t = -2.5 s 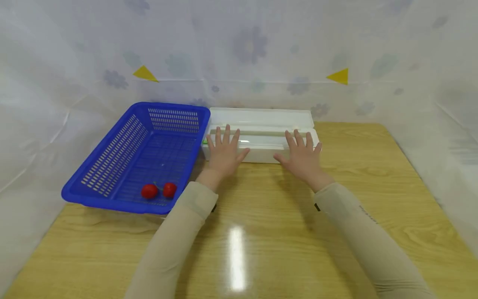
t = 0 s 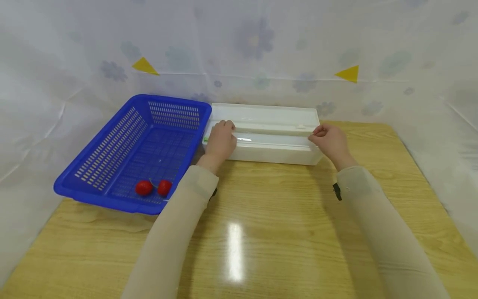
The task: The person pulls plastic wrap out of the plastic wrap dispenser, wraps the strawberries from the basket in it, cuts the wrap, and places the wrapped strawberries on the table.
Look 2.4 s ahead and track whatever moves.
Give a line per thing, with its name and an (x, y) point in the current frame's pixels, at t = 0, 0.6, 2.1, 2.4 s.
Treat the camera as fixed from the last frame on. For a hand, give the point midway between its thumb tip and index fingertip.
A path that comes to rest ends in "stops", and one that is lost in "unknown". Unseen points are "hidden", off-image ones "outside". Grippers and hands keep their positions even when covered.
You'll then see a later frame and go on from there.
left hand: (235, 131) (230, 128) (225, 123) (224, 123)
right hand: (315, 136) (318, 131) (324, 116) (327, 115)

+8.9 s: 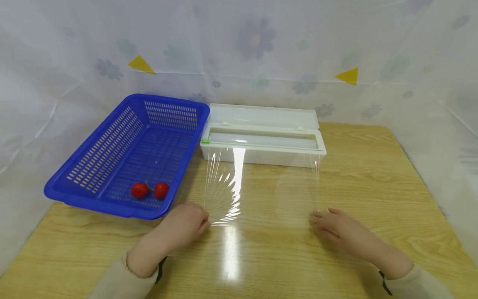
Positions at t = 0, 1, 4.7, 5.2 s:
right hand: (318, 231) (312, 236) (310, 237) unknown

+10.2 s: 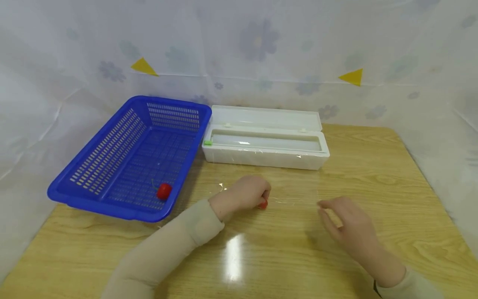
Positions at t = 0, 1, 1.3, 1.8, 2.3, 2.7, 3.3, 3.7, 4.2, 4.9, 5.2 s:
red strawberry: (262, 203) (256, 200) (257, 200) (258, 197) (257, 195) (257, 193) (256, 190) (256, 189) (256, 185) (255, 181) (256, 180)
clear plastic wrap sheet: (270, 179) (270, 177) (270, 178) (269, 177) (266, 175) (264, 174) (264, 172) (265, 171) (264, 168) (264, 166) (263, 164)
left hand: (265, 200) (266, 191) (266, 189) (267, 187) (260, 182) (254, 190) (253, 186) (253, 185) (252, 182) (252, 180) (253, 179)
right hand: (310, 212) (271, 202) (270, 208) (266, 205) (263, 200) (263, 199) (267, 195) (266, 196) (267, 191) (260, 184) (260, 180)

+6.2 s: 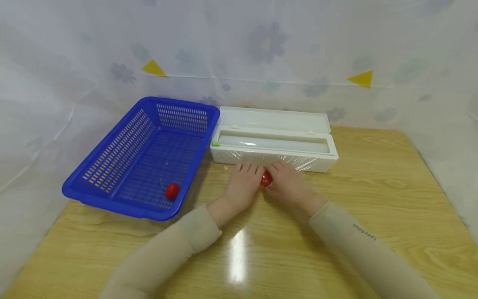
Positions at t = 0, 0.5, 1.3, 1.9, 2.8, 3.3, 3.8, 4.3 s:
left hand: (258, 178) (257, 176) (255, 175) (256, 175) (260, 176) (227, 159) stops
right hand: (267, 179) (268, 179) (284, 175) (284, 177) (284, 179) (284, 180) stops

